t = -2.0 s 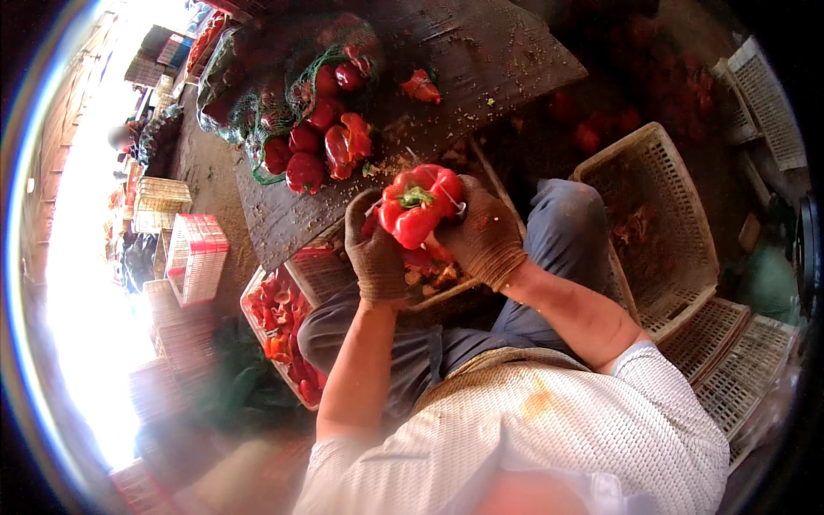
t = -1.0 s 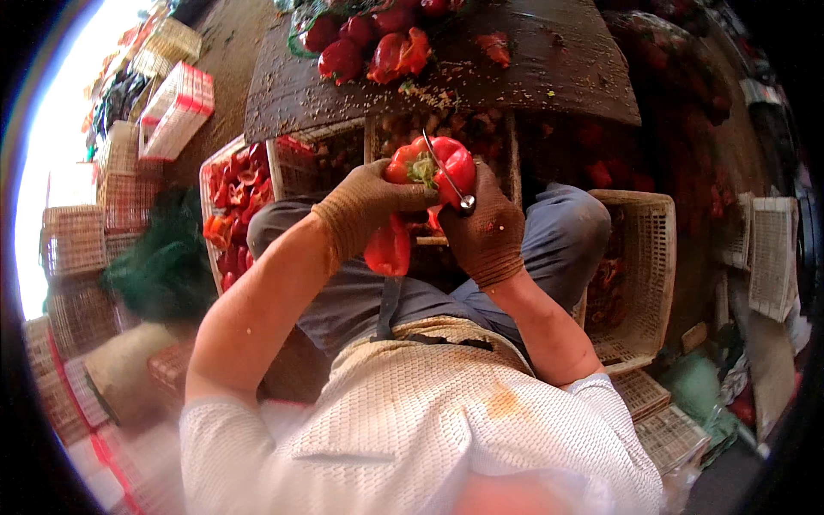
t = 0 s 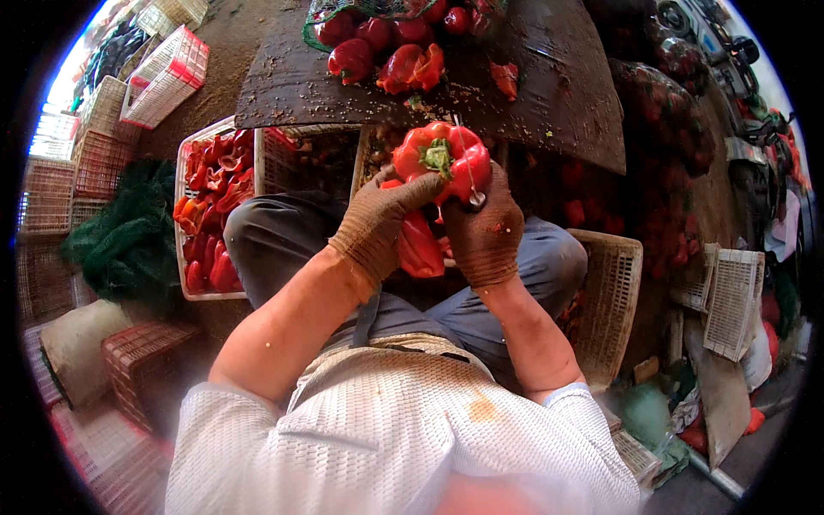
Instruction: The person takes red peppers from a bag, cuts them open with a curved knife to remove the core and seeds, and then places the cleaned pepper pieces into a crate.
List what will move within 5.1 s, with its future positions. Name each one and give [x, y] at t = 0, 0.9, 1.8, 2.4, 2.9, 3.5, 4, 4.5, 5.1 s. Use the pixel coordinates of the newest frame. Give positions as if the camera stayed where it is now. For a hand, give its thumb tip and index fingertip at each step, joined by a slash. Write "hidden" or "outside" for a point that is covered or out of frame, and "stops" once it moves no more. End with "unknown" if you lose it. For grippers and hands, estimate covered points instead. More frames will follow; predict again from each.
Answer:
curved knife: [469, 174] [541, 214] [487, 171] [493, 205] [449, 188] [447, 157] [444, 189] [437, 184] [431, 165]
large red pepper with green stem: [442, 162] [492, 244] [439, 208] [452, 207] [435, 181] [434, 134] [422, 168] [416, 175] [420, 153]
red pepper slice: [417, 243] [188, 207] hidden hidden hidden hidden hidden hidden hidden
left hand: [435, 175]/[441, 156] [169, 169]/[177, 160] [206, 190]/[195, 185] [434, 239]/[440, 235] [405, 161]/[415, 178] [451, 138]/[448, 117] [404, 158]/[421, 144] [364, 148]/[408, 158] [426, 132]/[438, 145]
right hand: [451, 193]/[472, 160] [509, 253]/[506, 239] [452, 202]/[457, 193] [456, 228]/[476, 204] [431, 206]/[462, 184] [436, 170]/[478, 138] [418, 196]/[466, 165] [418, 194]/[450, 175] [435, 177]/[458, 161]

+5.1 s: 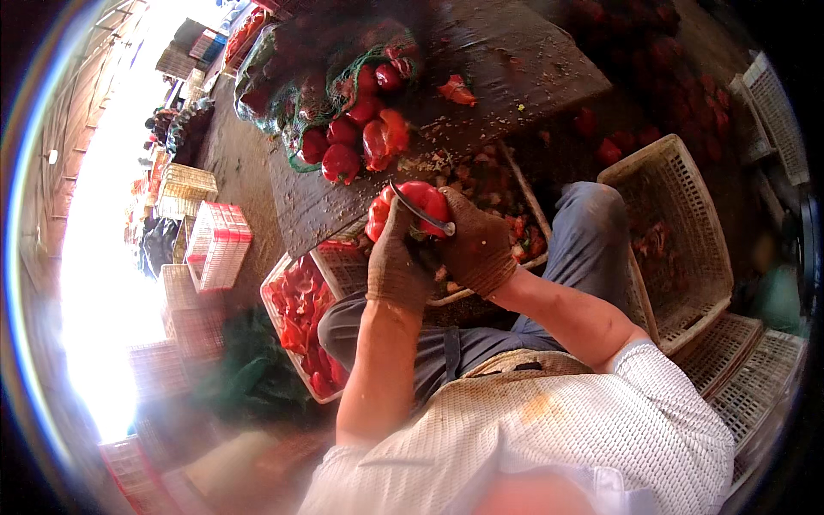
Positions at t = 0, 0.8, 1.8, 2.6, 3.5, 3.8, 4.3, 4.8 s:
curved knife: [424, 215] [554, 185] [464, 207] [383, 223] [448, 209] [477, 208] [481, 188] [540, 194]
large red pepper with green stem: [409, 212] [506, 224] [254, 319] [289, 282] hidden hidden hidden hidden
split orange-red pepper: [385, 139] [385, 139] [385, 139] [385, 139] [385, 139] [402, 144] [371, 129] [278, 240]
left hand: [399, 197]/[422, 195] [458, 259]/[457, 212] [266, 319]/[242, 318] [293, 283]/[273, 280] [363, 152]/[361, 166] [403, 143]/[386, 137] [341, 141]/[351, 142] [253, 251]/[258, 239]
right hand: [432, 222]/[441, 197] [521, 225]/[521, 212] [450, 249]/[455, 236] [380, 258]/[390, 249] [430, 241]/[434, 239] [458, 235]/[456, 232] [458, 220]/[456, 216] [516, 221]/[514, 216]

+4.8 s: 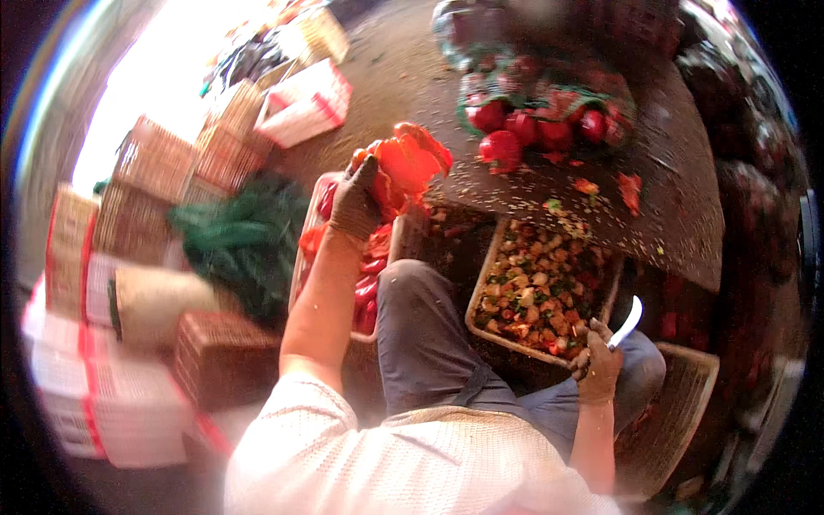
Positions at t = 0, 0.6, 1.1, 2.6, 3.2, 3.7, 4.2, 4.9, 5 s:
curved knife: [626, 327] [562, 277] [559, 283] [554, 291] [603, 341] [589, 320] [576, 322] [566, 335] [575, 337]
split orange-red pepper: [403, 167] [291, 196] [354, 204] hidden hidden hidden hidden hidden hidden
red bell pepper: [500, 151] [500, 151] [500, 151] [500, 151] [495, 153] [512, 171] [563, 286] [515, 277] [517, 296]
left hand: [368, 154]/[380, 147] [267, 193]/[270, 184] [308, 176]/[291, 172] [360, 221]/[364, 220] [497, 148]/[482, 133] [516, 166]/[506, 153] [545, 291]/[551, 273] [500, 257]/[504, 251] [506, 275]/[509, 268]
right hand: [595, 330]/[592, 322] [527, 291]/[529, 286] [525, 298]/[531, 297] [520, 303]/[520, 301] [571, 349]/[572, 341] [560, 327]/[557, 324] [546, 336]/[551, 325] [537, 349]/[532, 346] [543, 347]/[538, 341]

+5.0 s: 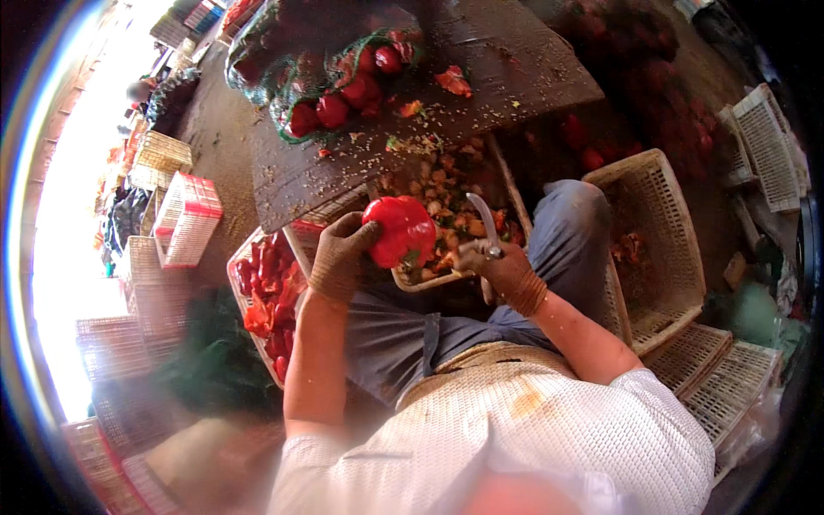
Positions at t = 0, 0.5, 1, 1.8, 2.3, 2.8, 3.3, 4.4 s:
curved knife: [488, 227] [481, 225] [484, 173] [509, 164] [538, 172] [510, 174] [396, 216] [405, 188]
red bell pepper: [399, 232] [447, 266] [445, 234] [456, 205] [499, 207] [438, 229] [339, 271] hidden
left hand: [378, 222]/[382, 216] [453, 268]/[449, 259] [410, 220]/[455, 209] [452, 230]/[438, 196] [413, 204]/[412, 194] [437, 224]/[456, 193] [381, 270]/[363, 235] [296, 261]/[286, 263]
right hand: [463, 256]/[460, 254] [457, 273]/[454, 251] [457, 226]/[452, 218] [471, 191]/[470, 191] [504, 195]/[504, 209] [484, 212]/[480, 210] [381, 263]/[384, 233] [387, 224]/[393, 217]

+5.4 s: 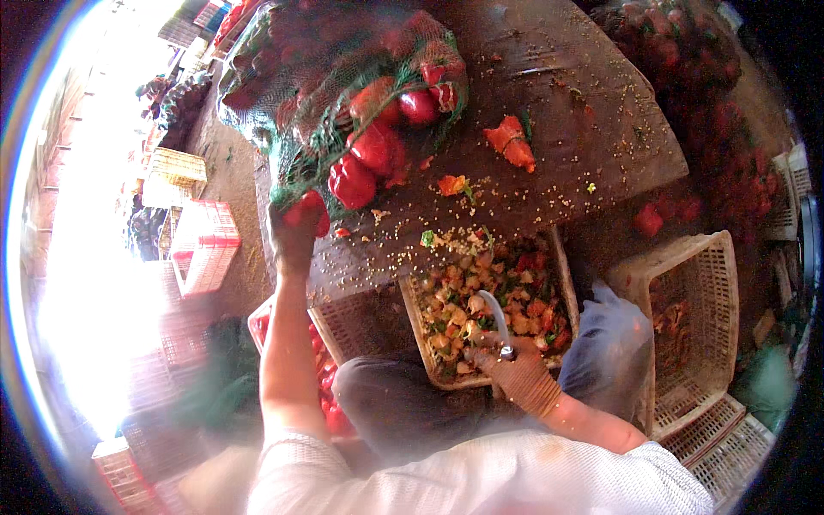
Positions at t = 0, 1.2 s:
curved knife: [498, 322] [445, 392]
red bell pepper: [306, 214] [416, 416]
left hand: [319, 210]/[297, 193] [413, 407]/[365, 380]
right hand: [472, 357]/[473, 345] [441, 420]/[442, 407]

